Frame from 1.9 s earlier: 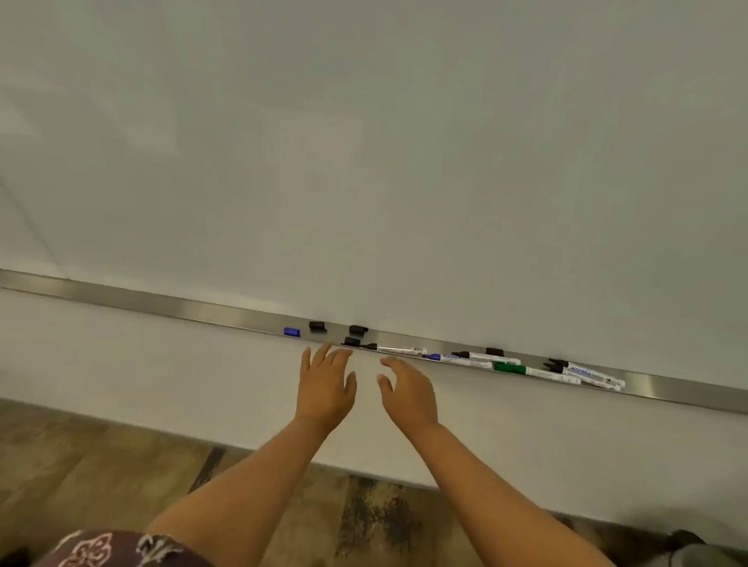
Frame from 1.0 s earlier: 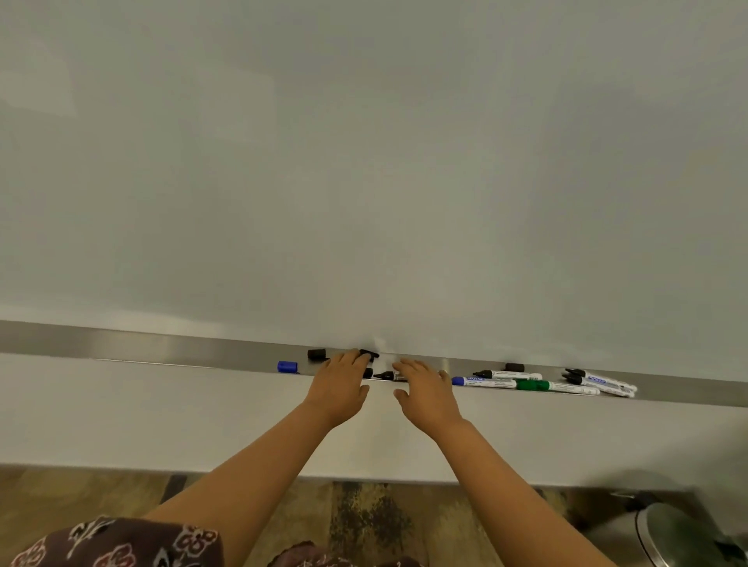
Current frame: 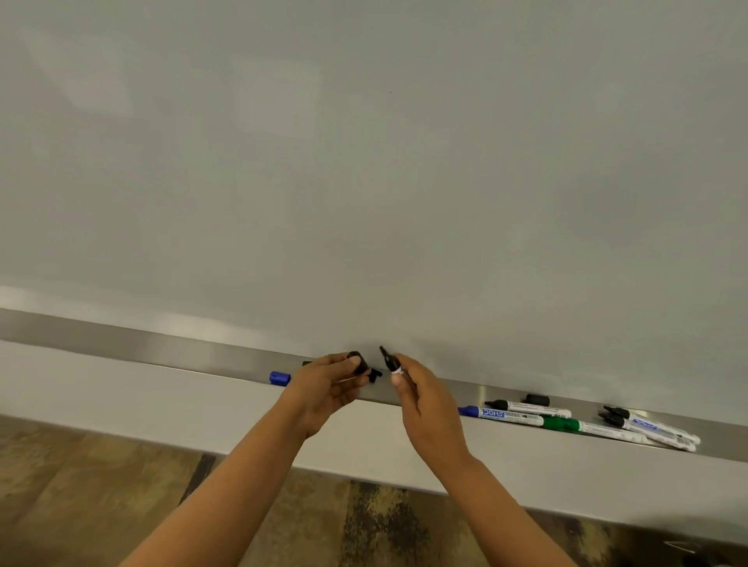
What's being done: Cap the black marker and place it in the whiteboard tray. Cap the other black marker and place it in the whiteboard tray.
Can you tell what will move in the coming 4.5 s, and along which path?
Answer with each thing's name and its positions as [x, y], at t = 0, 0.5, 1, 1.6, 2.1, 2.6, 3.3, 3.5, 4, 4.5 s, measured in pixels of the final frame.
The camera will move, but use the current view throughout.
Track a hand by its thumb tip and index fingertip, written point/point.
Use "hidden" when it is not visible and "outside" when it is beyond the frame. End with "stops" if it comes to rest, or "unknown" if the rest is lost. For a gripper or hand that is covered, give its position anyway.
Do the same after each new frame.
black marker: [397, 371] [391, 386] [410, 387] [428, 382] [406, 391] [418, 399] stops
black marker cap: [358, 362] [361, 363] [382, 378] [400, 379] [376, 390] [384, 396] stops
black marker: [528, 408] [528, 408] [528, 408] [528, 408] [528, 408] [528, 408] [516, 402] [515, 398] [469, 383] [461, 383]
black marker cap: [374, 375] [374, 375] [374, 375] [374, 375] [374, 375] [374, 375] [383, 374] [389, 373] [415, 368] [422, 370]
left hand: [357, 361]/[361, 359] [357, 356]/[357, 357] [371, 360]/[366, 370] [385, 367]/[383, 373] [336, 365]/[344, 354] [364, 371]/[368, 369] [377, 370]/[370, 371] [386, 368]/[382, 368] [408, 368]/[416, 359] [417, 370]/[424, 361]
right hand: [391, 376]/[383, 358] [380, 379]/[379, 389] [358, 378]/[392, 402] [377, 374]/[416, 398] [412, 402]/[392, 381] [448, 402]/[430, 384] [527, 397]/[512, 390] [528, 398]/[512, 387] [477, 391]/[464, 368] [464, 385]/[451, 368]

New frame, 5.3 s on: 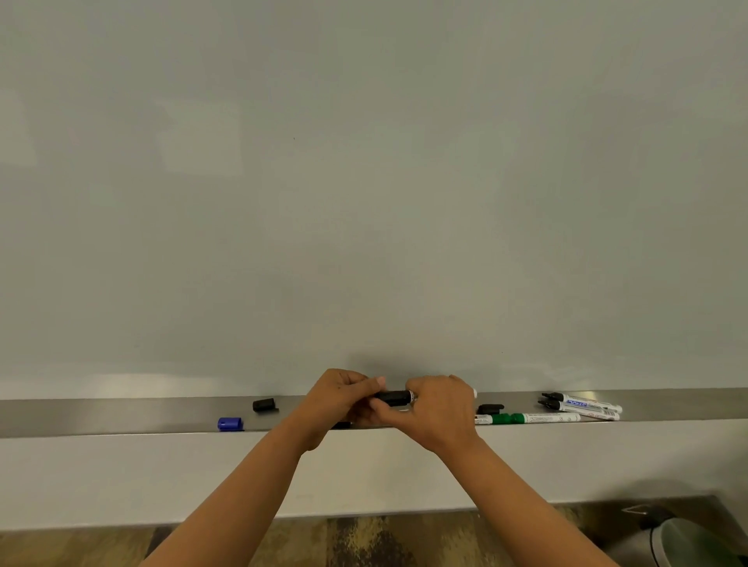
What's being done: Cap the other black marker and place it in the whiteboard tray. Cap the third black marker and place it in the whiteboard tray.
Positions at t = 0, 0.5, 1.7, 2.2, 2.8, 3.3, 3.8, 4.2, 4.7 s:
black marker: [423, 396] [436, 398] [410, 405] [424, 407] stops
black marker cap: [395, 397] [411, 397] [386, 405] stops
black marker: [582, 402] [582, 402] [582, 402] [582, 402] [582, 402] [582, 402] [582, 402] [578, 401] [541, 399]
black marker cap: [264, 406] [264, 406] hidden [275, 416] [340, 406] [426, 395] [488, 400] [488, 400] [461, 399]
left hand: [384, 379]/[385, 402] [316, 387]/[321, 392] [273, 411]/[282, 409] [269, 405]/[259, 419] [335, 399]/[333, 400] [427, 390]/[425, 387] [485, 397]/[481, 389] [484, 398]/[480, 390] [464, 399]/[460, 394]
right hand: [371, 397]/[419, 413] [390, 392]/[425, 412] [426, 403]/[412, 394] [436, 413]/[422, 404] [438, 428]/[426, 421] [529, 403]/[516, 398] [588, 396]/[573, 390] [583, 400]/[575, 395] [537, 404]/[535, 399]

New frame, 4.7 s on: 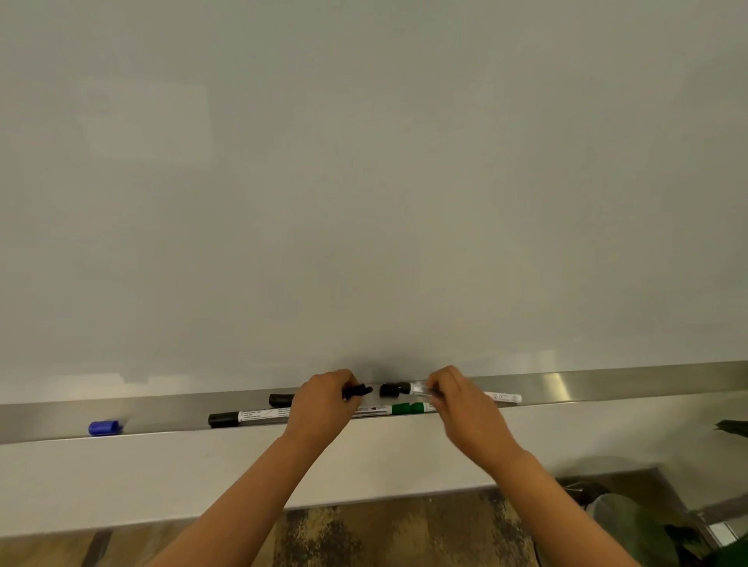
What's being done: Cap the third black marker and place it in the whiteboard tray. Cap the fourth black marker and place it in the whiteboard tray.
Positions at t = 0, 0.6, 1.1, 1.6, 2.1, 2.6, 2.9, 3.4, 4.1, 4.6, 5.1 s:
black marker: [422, 388] [349, 399] [327, 410] [329, 414] [326, 409] [331, 413] [330, 415] [384, 398] [396, 405] stops
black marker cap: [356, 390] [309, 397] [317, 410] [320, 414] [318, 411] [325, 413] [325, 411] [372, 397] [371, 400] [371, 400] hidden
black marker: [499, 397] [499, 397] [499, 397] [499, 397] [499, 397] [499, 397] [499, 397] [499, 397] [474, 394] [448, 377] [307, 402]
left hand: [356, 390]/[356, 385] [313, 393]/[318, 385] [320, 414]/[321, 411] [326, 412]/[316, 420] [325, 406]/[319, 413] [327, 408]/[321, 415] [321, 403]/[319, 403] [319, 398]/[325, 390] [327, 397]/[331, 392] [336, 403]/[339, 388] [315, 390]/[322, 398]
right hand: [427, 393]/[427, 388] [367, 397]/[363, 392] [298, 429]/[349, 411] [305, 414]/[343, 429] [286, 412]/[339, 422] [302, 414]/[340, 421] [351, 413]/[340, 400] [415, 397]/[395, 385] [498, 395]/[482, 393] [459, 382]/[449, 371] [344, 393]/[353, 393]

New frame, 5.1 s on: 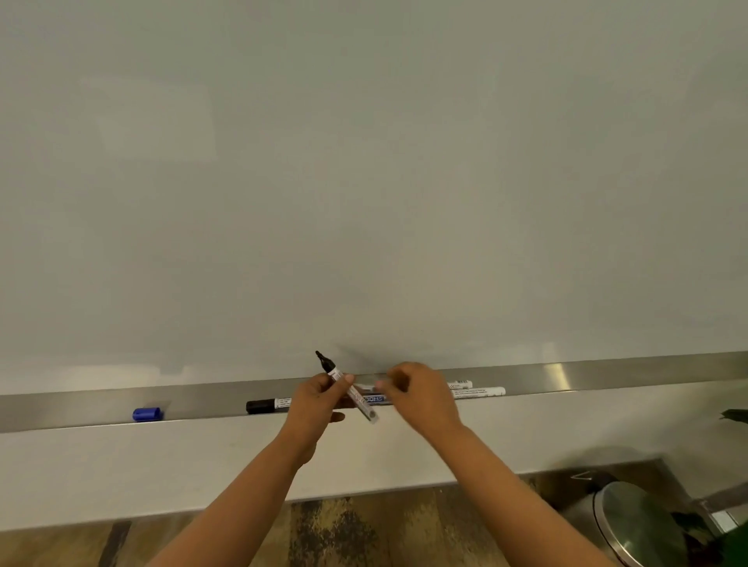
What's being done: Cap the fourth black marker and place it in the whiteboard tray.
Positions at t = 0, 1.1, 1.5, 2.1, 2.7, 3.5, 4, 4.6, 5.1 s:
black marker: [347, 387] [318, 389] [317, 392] [314, 391] [314, 391] [315, 387] [316, 387] [300, 408] [276, 403]
black marker cap: hidden [365, 367] [355, 367] [356, 367] [358, 366] [355, 365] [341, 366] [301, 365] [248, 382]
left hand: [352, 376]/[358, 384] [332, 392]/[329, 405] [329, 393]/[326, 404] [328, 391]/[324, 404] [325, 390]/[320, 400] [325, 383]/[319, 392] [339, 352]/[340, 399] [303, 343]/[302, 399] [235, 362]/[260, 374]
right hand: [379, 380]/[386, 380] [370, 372]/[349, 354] [363, 369]/[339, 357] [364, 369]/[341, 357] [366, 367]/[343, 356] [361, 367]/[341, 357] [342, 373]/[334, 357] [332, 374]/[330, 340] [308, 413]/[303, 404]

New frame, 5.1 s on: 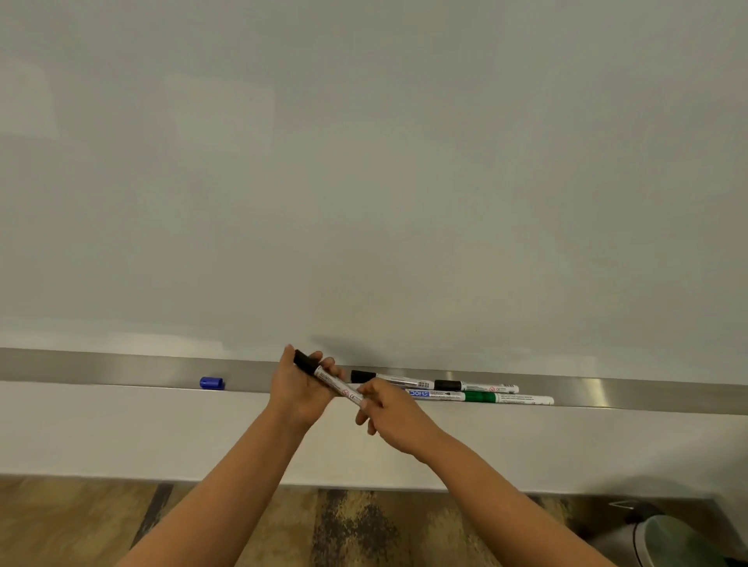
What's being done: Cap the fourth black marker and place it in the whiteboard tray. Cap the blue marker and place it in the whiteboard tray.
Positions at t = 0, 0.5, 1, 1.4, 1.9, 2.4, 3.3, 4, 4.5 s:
black marker: [335, 383] [283, 365] [286, 374] [285, 376] [279, 376] stops
black marker cap: [305, 362] [243, 361] [245, 367] [246, 372] [248, 378] stops
blue marker: [429, 394] [429, 394] [429, 394] [429, 394] [429, 394] [410, 396] [407, 364] [420, 375] [428, 376]
blue marker cap: [212, 383] [212, 383] [212, 383] [212, 383] [224, 382] [222, 377] [342, 374] [374, 372] [407, 377]
left hand: [295, 343]/[318, 356] [260, 357]/[250, 355] [254, 366]/[259, 372] [257, 361]/[256, 362] [208, 380]/[212, 364] [211, 381]/[211, 375] [341, 381]/[341, 375] [379, 378]/[381, 368] [400, 379]/[401, 380]
right hand: [359, 398]/[354, 389] [324, 368]/[316, 371] [326, 374]/[318, 379] [326, 372]/[316, 368] [429, 380]/[427, 379] [427, 390]/[429, 390] [413, 368]/[413, 365] [428, 374]/[421, 369] [378, 388]/[425, 391]

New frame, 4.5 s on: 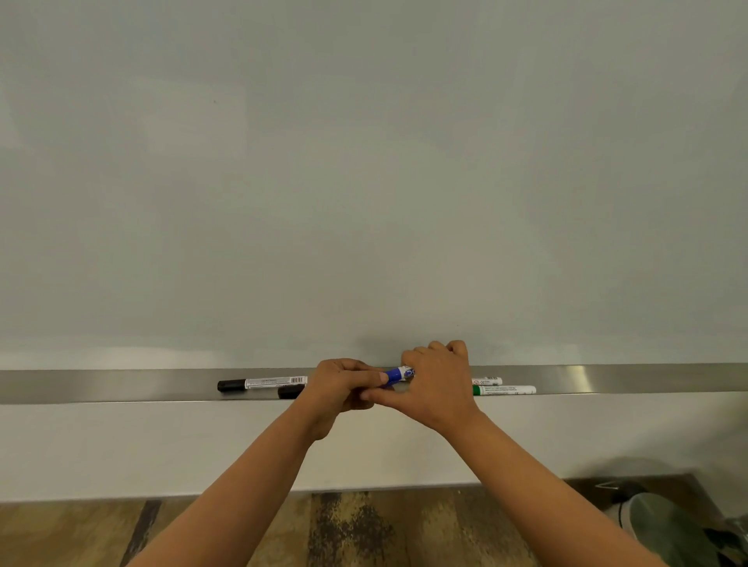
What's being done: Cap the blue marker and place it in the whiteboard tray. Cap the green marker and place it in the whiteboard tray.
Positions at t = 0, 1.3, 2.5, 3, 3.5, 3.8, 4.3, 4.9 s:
blue marker: [410, 373] [382, 381] [388, 389] stops
blue marker cap: [392, 375] [352, 382] hidden [355, 391] stops
green marker: [503, 390] [503, 390] [495, 391] [537, 362] [570, 363] [575, 367] [538, 354] [440, 361]
green marker cap: [457, 390] [457, 390] [457, 390] [457, 390] [487, 390] [507, 389] [459, 352] [392, 354]
left hand: [383, 378]/[385, 379] [333, 382]/[334, 373] [370, 376]/[375, 372] [441, 384]/[443, 379] [484, 387]/[479, 385] [499, 385]/[502, 382] [448, 355]/[459, 352] [381, 348]/[395, 351]
right hand: [362, 389]/[409, 388] [408, 382]/[400, 375] [521, 388]/[502, 379] [555, 372]/[543, 366] [578, 377]/[573, 369] [581, 379]/[578, 373] [544, 365]/[540, 367] [447, 363]/[446, 367]

